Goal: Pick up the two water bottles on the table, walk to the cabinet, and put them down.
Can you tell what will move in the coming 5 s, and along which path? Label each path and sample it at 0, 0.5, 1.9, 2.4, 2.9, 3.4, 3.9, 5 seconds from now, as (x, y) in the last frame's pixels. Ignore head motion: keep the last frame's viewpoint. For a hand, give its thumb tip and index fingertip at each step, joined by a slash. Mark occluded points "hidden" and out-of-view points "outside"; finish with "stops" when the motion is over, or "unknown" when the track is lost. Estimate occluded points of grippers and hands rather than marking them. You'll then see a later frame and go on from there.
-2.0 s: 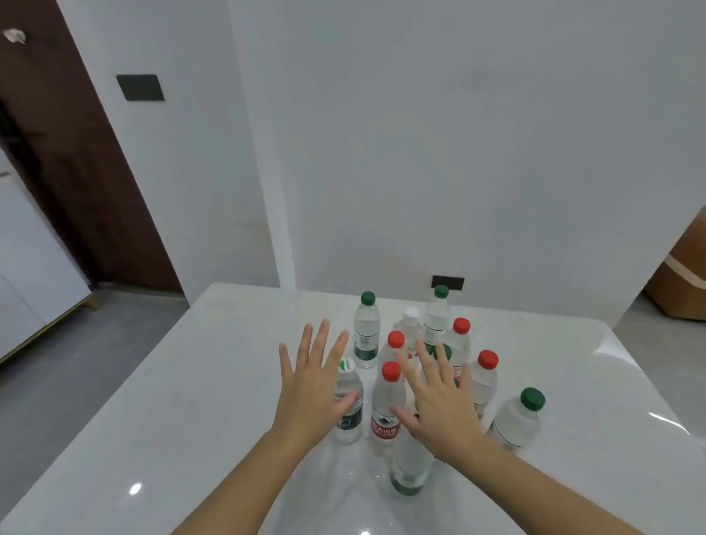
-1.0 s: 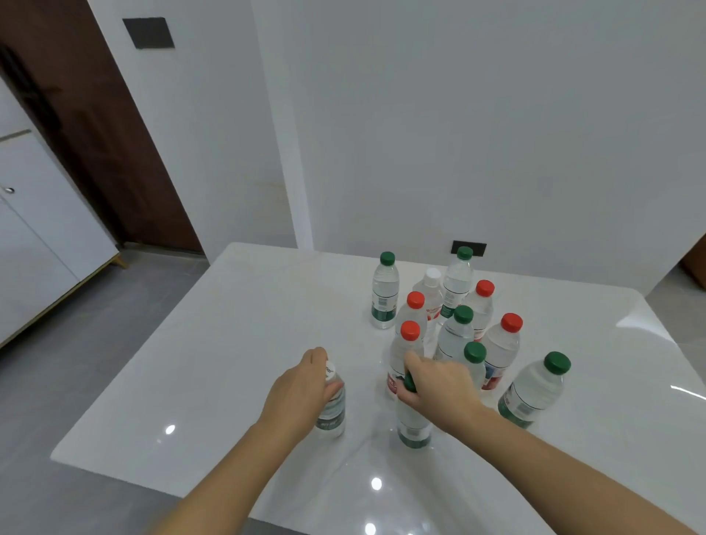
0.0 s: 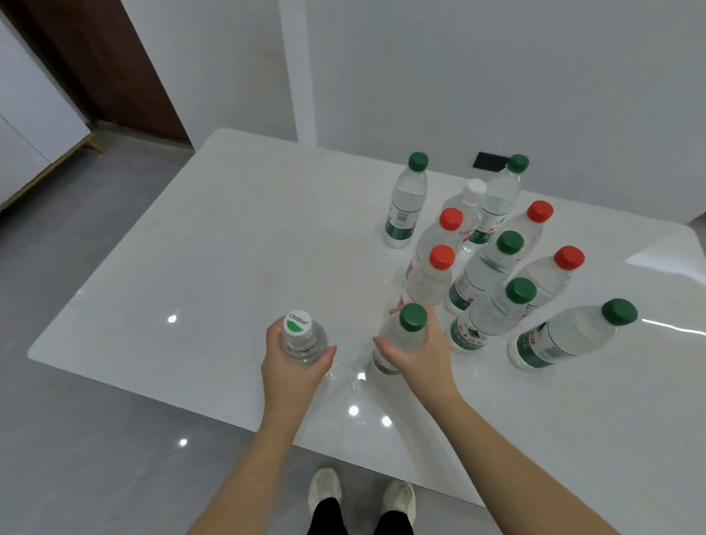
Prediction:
white-capped water bottle with dark green label: (303, 339) (305, 348) hidden hidden hidden outside outside outside
green-capped water bottle: (399, 338) (400, 344) (71, 213) hidden outside outside outside outside
left hand: (334, 350)/(299, 321) (334, 369)/(315, 362) outside outside outside outside outside outside
right hand: (375, 341)/(398, 309) (365, 367)/(384, 356) (151, 385)/(161, 278) outside outside outside outside outside

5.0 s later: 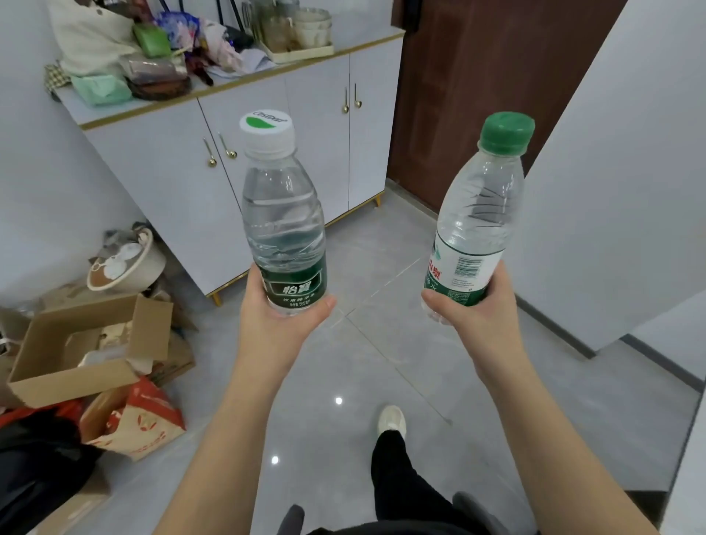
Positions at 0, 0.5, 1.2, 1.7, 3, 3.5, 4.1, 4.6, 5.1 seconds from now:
white-capped water bottle with dark green label: (284, 223) (370, 97) (380, 30) (375, 15) outside outside outside outside outside
green-capped water bottle: (475, 221) (478, 87) (450, 37) (435, 17) outside outside outside outside outside
left hand: (336, 301)/(298, 253) (393, 175)/(366, 141) (395, 90)/(377, 74) (389, 64)/(373, 60) (375, 13)/(361, 6) (368, 19)/(355, 9) (365, 24)/(351, 17) (357, 10)/(343, 6) (350, 7)/(338, 7)
right hand: (422, 296)/(453, 255) (442, 165)/(464, 130) (429, 101)/(449, 75) (419, 73)/(435, 54) (387, 14)/outside (374, 21)/(379, 5) (369, 20)/(371, 10) (359, 9)/(367, 2) (354, 8)/(361, 6)

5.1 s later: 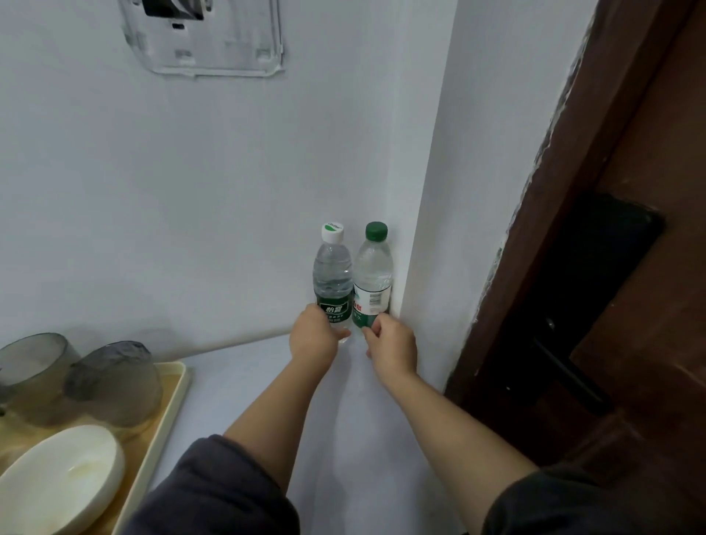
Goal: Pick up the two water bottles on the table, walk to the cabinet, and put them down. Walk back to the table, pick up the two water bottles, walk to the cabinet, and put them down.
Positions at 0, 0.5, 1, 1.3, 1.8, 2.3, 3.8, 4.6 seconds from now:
left hand: (350, 331)/(323, 319) (343, 330)/(315, 316) (343, 329)/(310, 318) (332, 366)/(290, 343) outside/(279, 534) outside unknown
right hand: (363, 330)/(375, 339) (370, 325)/(370, 326) (366, 324)/(370, 328) (372, 377)/(382, 357) (367, 511)/(358, 436) outside unknown

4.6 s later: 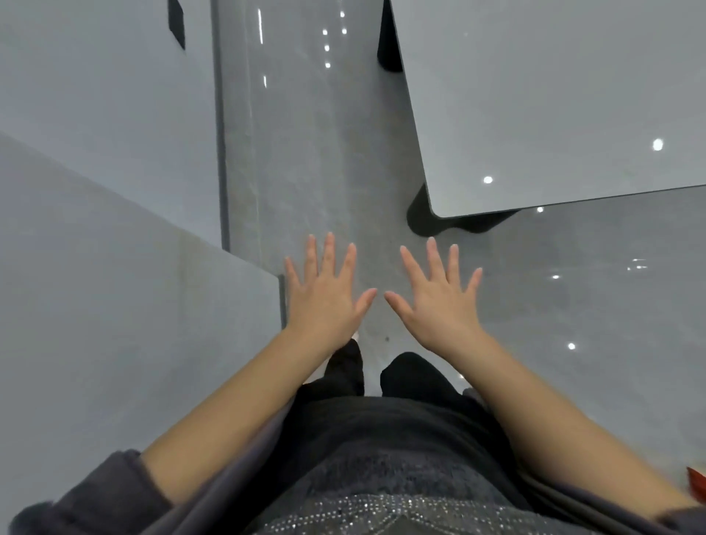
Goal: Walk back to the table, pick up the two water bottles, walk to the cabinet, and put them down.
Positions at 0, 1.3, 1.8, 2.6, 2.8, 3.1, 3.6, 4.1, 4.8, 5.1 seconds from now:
left hand: (373, 283)/(349, 237) outside outside outside outside outside outside outside outside outside
right hand: (386, 287)/(406, 241) outside outside outside outside outside outside outside outside outside

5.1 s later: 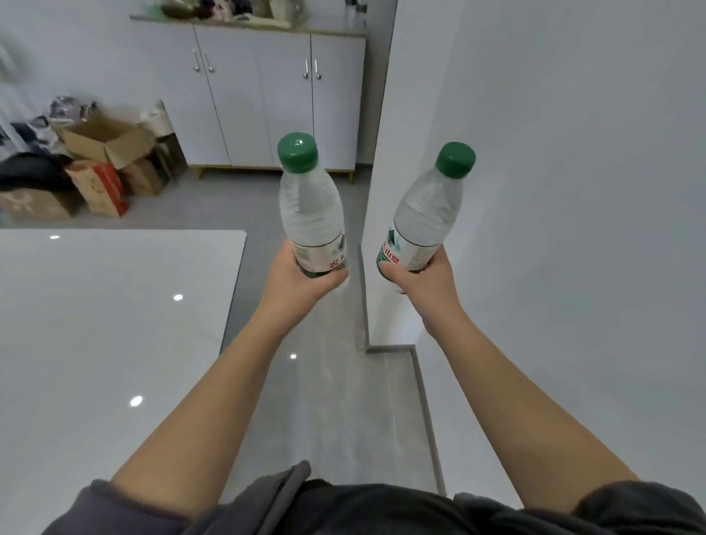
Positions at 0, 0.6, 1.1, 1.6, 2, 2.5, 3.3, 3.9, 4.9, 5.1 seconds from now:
green-capped water bottle: (312, 212) outside outside outside outside outside outside outside outside outside
green-capped water bottle: (424, 217) outside outside outside outside outside outside outside outside outside
left hand: (346, 273)/(325, 244) (349, 60)/(327, 1) outside outside outside outside outside outside outside outside
right hand: (379, 267)/(401, 238) (394, 49)/(428, 0) outside outside outside outside outside outside outside outside

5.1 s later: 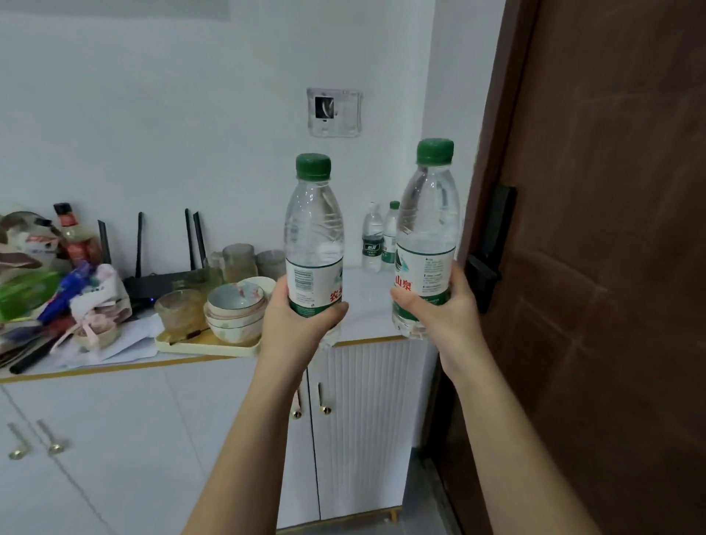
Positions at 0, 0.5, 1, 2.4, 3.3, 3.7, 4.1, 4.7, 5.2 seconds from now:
green-capped water bottle: (314, 247) (327, 221) (342, 243) (336, 241) (331, 233) (330, 236) (330, 236) hidden hidden
green-capped water bottle: (425, 239) (390, 219) (382, 240) (357, 239) (351, 231) (350, 234) (350, 234) hidden hidden
left hand: (348, 307)/(320, 279) (344, 266)/(329, 248) (355, 278)/(339, 267) (345, 274)/(331, 264) (338, 265)/(326, 258) (331, 281)/(304, 269) (340, 331)/(304, 332) (317, 516)/outside outside
right hand: (391, 292)/(419, 257) (373, 258)/(393, 237) (369, 274)/(382, 256) (354, 273)/(365, 262) (352, 264)/(359, 265) (359, 284)/(366, 269) (339, 316)/(332, 294) (299, 482)/(256, 460) outside

